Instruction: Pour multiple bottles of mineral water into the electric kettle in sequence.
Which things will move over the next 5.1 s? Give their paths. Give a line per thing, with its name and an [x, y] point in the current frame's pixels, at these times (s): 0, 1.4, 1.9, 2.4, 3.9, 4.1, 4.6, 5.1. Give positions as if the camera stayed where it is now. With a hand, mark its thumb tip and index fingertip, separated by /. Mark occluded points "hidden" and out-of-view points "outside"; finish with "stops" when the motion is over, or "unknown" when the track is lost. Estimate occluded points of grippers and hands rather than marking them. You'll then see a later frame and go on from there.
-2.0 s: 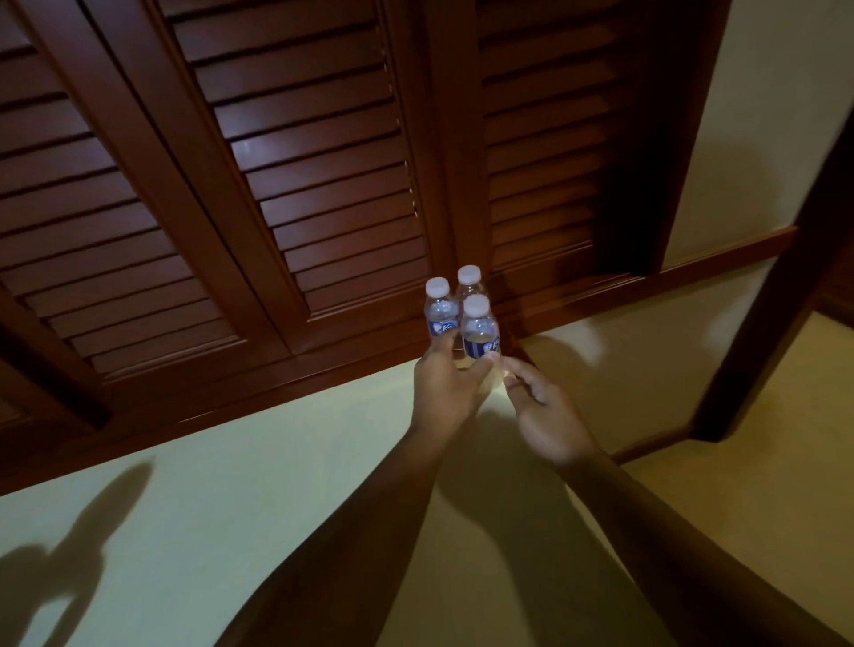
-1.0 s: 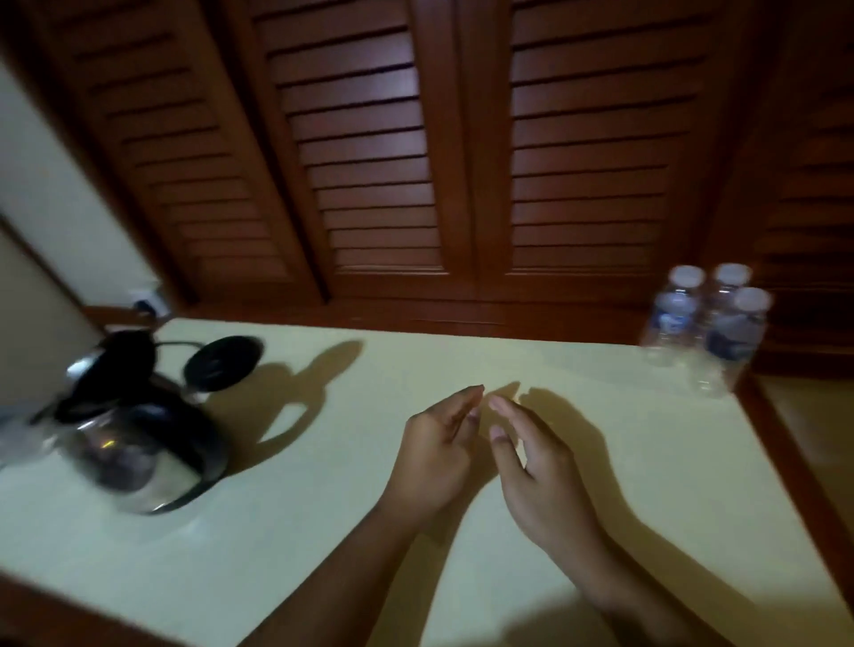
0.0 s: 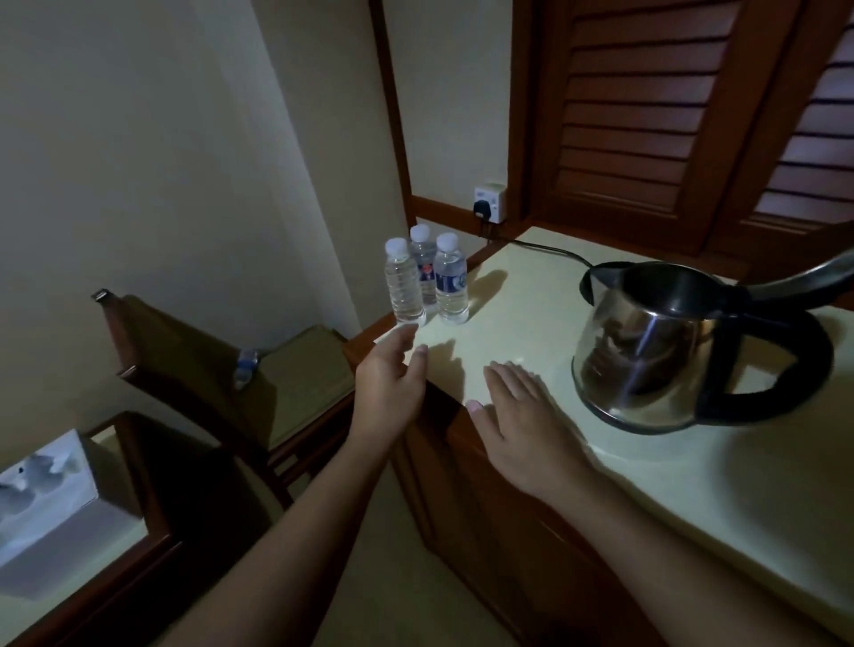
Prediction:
small clear water bottle without label: [404, 284] [553, 363] [610, 402] [598, 288] [634, 220] [633, 218] [591, 254] [633, 463]
white bottle cap: [396, 247] [595, 307] [715, 338] [703, 471] [710, 479] [710, 479] [725, 474] [733, 481]
left hand: [421, 346]/[418, 324] [562, 396]/[567, 322] [590, 422]/[628, 366] [596, 321]/[611, 265] [588, 251]/[676, 224] [580, 248]/[673, 221] [596, 269]/[627, 213] [613, 466]/[648, 430]
right hand: [474, 401]/[488, 362] [547, 290]/[603, 327] [731, 341]/[678, 317] [695, 491]/[696, 496] [686, 480]/[744, 444] [688, 489]/[732, 457] [707, 486]/[716, 472] [718, 496]/[729, 449]

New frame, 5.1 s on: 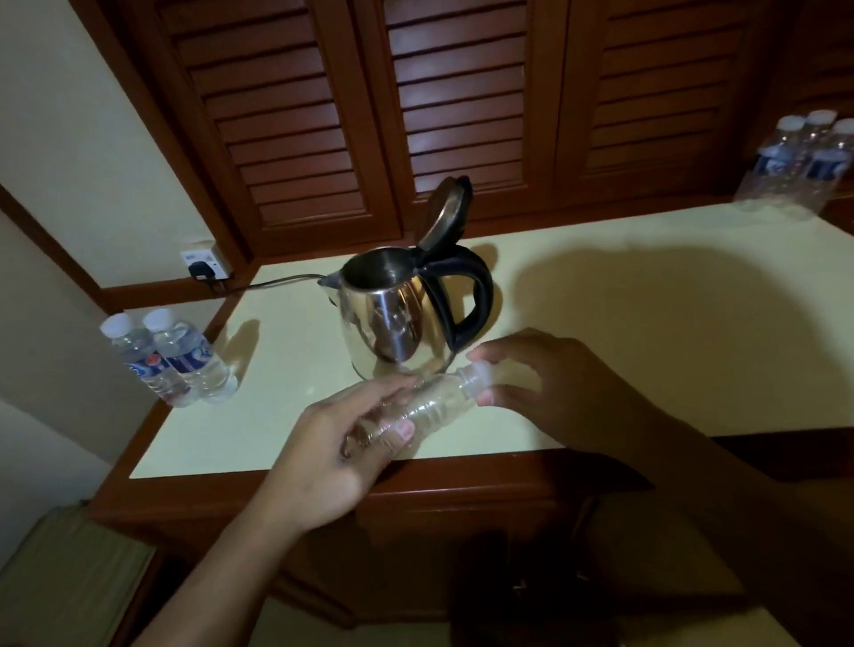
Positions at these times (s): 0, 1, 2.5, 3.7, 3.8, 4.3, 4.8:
small clear water bottle without label: [419, 411] [743, 289] [763, 187] stops
white bottle cap: [479, 378] [834, 251] outside hidden hidden hidden hidden
small water bottle with blue label: [192, 356] [192, 356] [192, 356] [192, 356] [147, 358] [156, 351] [209, 371]
white bottle cap: [159, 319] [159, 319] [159, 319] [159, 319] [155, 320] [167, 317] [258, 320]
left hand: [408, 424]/[417, 380] [786, 275]/[764, 253] [734, 231]/[750, 205] [208, 393]/[174, 395] [218, 369]/[167, 380] [215, 351]/[176, 359] [297, 391]/[247, 359]
right hand: [477, 393]/[467, 358] [810, 212]/[832, 280] [786, 232]/[768, 211] [276, 463]/[284, 404] [276, 465]/[287, 406] [289, 414]/[285, 390] [228, 333]/[255, 322]

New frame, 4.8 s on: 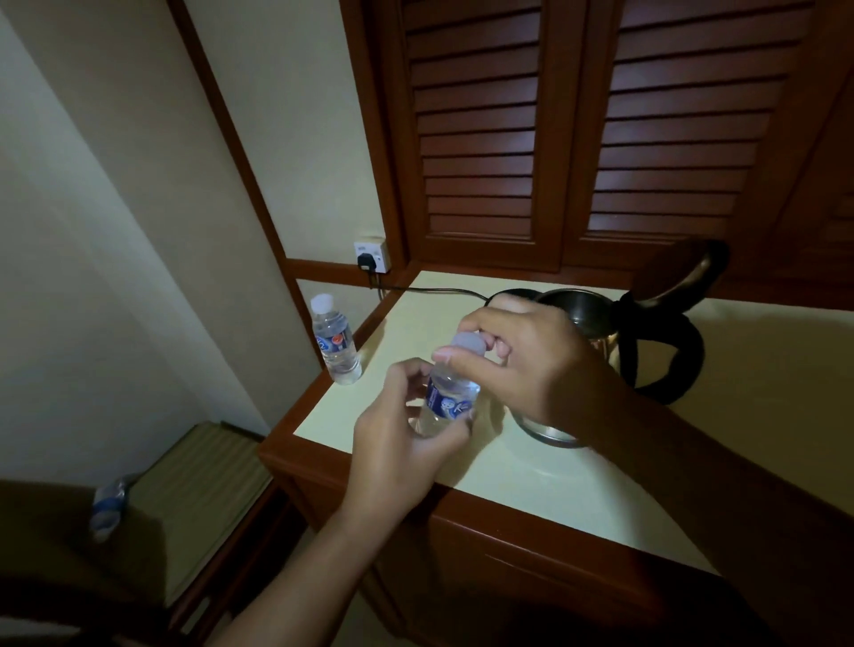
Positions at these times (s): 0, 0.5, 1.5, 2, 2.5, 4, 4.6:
small water bottle with blue label: [450, 394] [521, 431] [504, 301] [522, 270] [528, 259] [672, 433] outside
white bottle cap: [468, 344] [560, 357] [628, 465] [628, 465] [628, 465] [768, 411] outside
left hand: [475, 418]/[438, 373] [518, 444]/[519, 382] [504, 316]/[510, 261] [479, 295]/[542, 249] [490, 291]/[555, 254] [652, 431]/[669, 401] outside
right hand: [442, 349]/[457, 342] [583, 371]/[528, 359] [617, 486]/[647, 452] [616, 477]/[654, 428] [621, 484]/[631, 457] [760, 434]/[747, 393] outside

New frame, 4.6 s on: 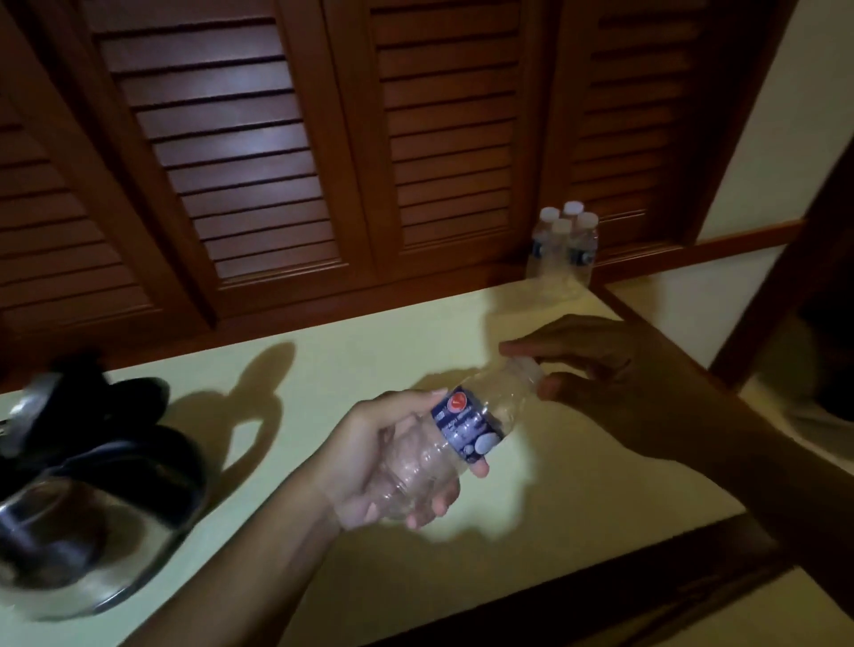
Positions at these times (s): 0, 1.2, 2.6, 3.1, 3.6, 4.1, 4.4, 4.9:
small water bottle with blue label: [451, 438] [690, 226] hidden hidden hidden hidden hidden hidden
white bottle cap: [526, 370] [630, 234] hidden hidden hidden hidden hidden hidden
left hand: [455, 405]/[486, 442] [616, 307]/[590, 281] [262, 542]/[263, 496] outside outside outside outside outside
right hand: [534, 390]/[506, 349] [632, 270]/[614, 264] [320, 519]/[289, 492] outside outside outside outside outside

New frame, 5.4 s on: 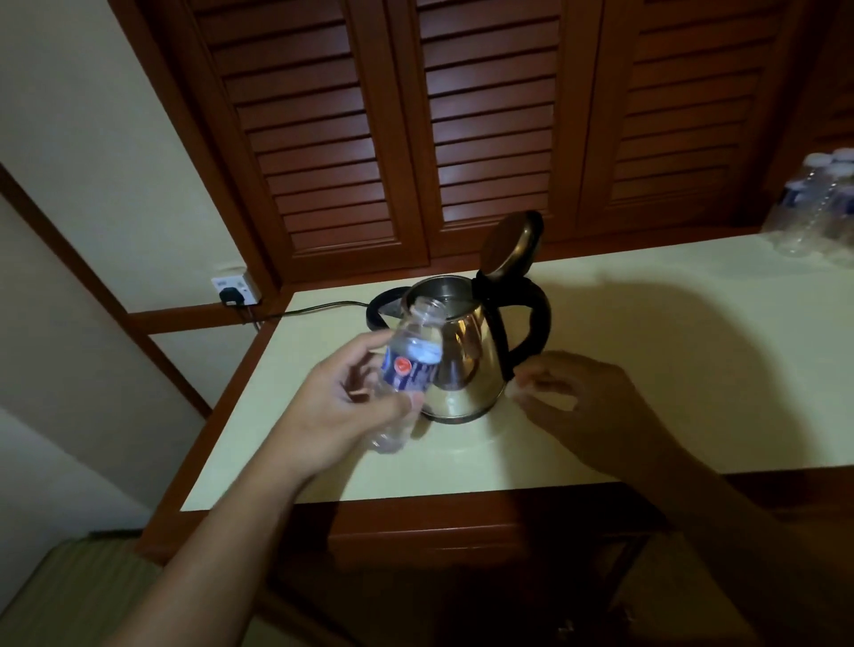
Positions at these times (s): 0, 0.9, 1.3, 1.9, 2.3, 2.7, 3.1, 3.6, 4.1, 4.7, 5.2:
small water bottle with blue and red label: [407, 375] [383, 262] [387, 247] [389, 256] [377, 283] [490, 430] [533, 429] [590, 428] [832, 331] outside outside
white bottle cap: [515, 390] [516, 424] [516, 424] [520, 423] [530, 408] [553, 400] [605, 400] [672, 379] outside outside outside
left hand: [420, 400]/[411, 336] [364, 285]/[407, 240] [361, 288]/[415, 235] [356, 288]/[411, 241] [388, 290]/[375, 236] [497, 448]/[484, 391] [527, 428]/[533, 398] [591, 405]/[626, 450] outside/[851, 353] outside outside
right hand: [517, 395]/[517, 385] [506, 437]/[523, 393] [510, 439]/[520, 403] [517, 434]/[517, 407] [524, 417]/[524, 393] [549, 419]/[539, 382] [613, 410]/[583, 372] [680, 394]/[650, 347] outside outside outside

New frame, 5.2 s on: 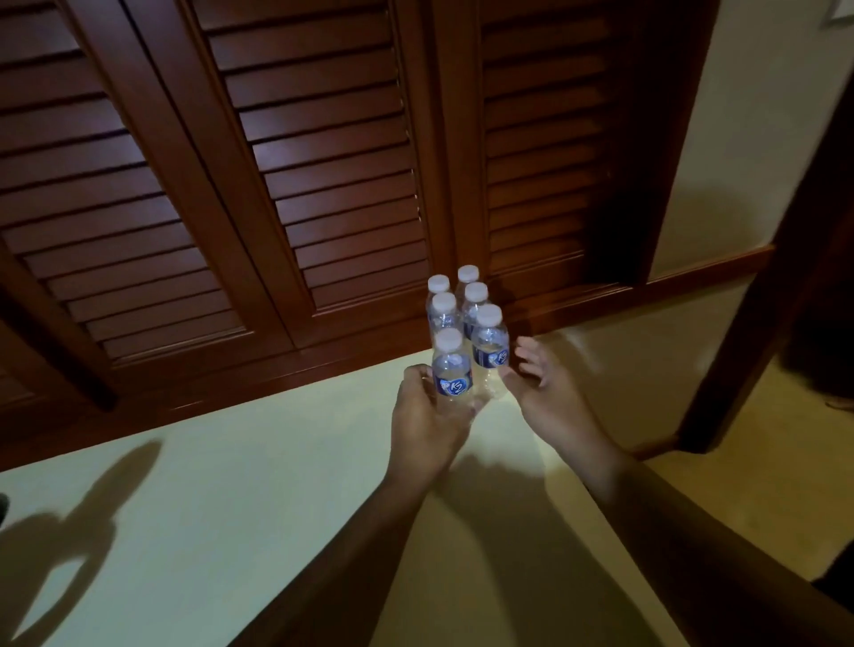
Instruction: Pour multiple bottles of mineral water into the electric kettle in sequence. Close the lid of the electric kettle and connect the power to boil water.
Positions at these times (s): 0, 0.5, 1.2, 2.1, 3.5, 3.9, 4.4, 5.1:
small water bottle with blue and red label: [454, 380] [455, 360] [456, 359] hidden hidden hidden hidden hidden
left hand: [484, 397]/[446, 379] [487, 388]/[441, 364] [474, 391]/[441, 369] [100, 644]/[97, 584] outside outside outside outside
right hand: [500, 367]/[511, 342] [496, 362]/[507, 335] [502, 377]/[509, 349] [165, 600]/[147, 556] outside outside outside outside

